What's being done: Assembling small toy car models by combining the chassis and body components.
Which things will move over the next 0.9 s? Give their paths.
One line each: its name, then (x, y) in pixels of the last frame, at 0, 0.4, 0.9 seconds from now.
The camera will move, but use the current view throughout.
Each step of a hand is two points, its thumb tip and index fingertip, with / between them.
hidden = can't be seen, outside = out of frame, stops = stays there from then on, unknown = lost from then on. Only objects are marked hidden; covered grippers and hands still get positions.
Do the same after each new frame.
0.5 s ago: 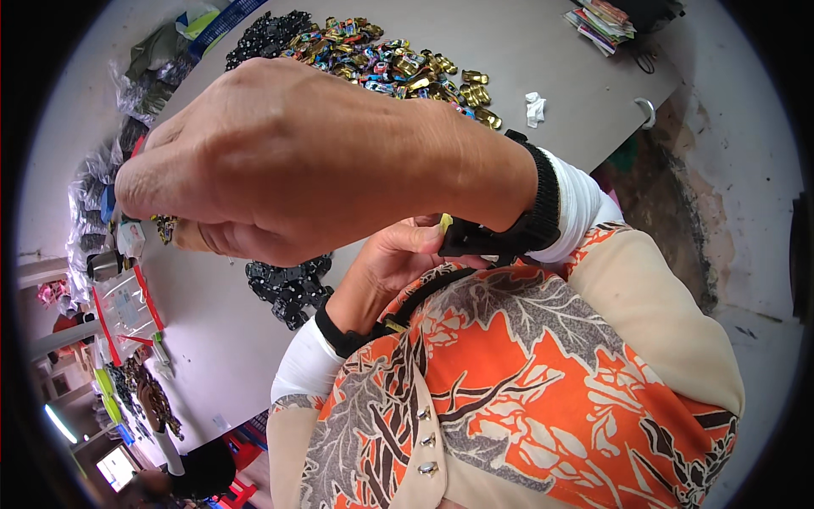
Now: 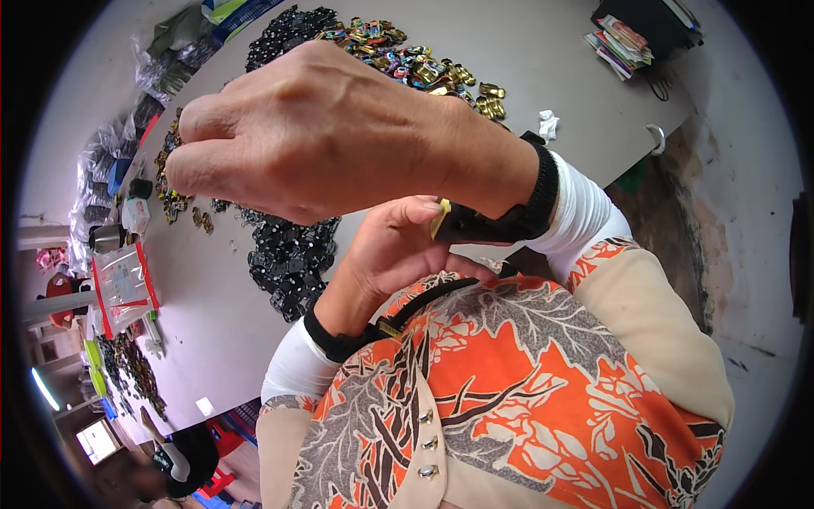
left hand: (440, 200)/(491, 192) (492, 238)/(499, 200) (501, 256)/(507, 212)
right hand: (240, 191)/(222, 169) (229, 214)/(207, 203) (231, 250)/(225, 228)

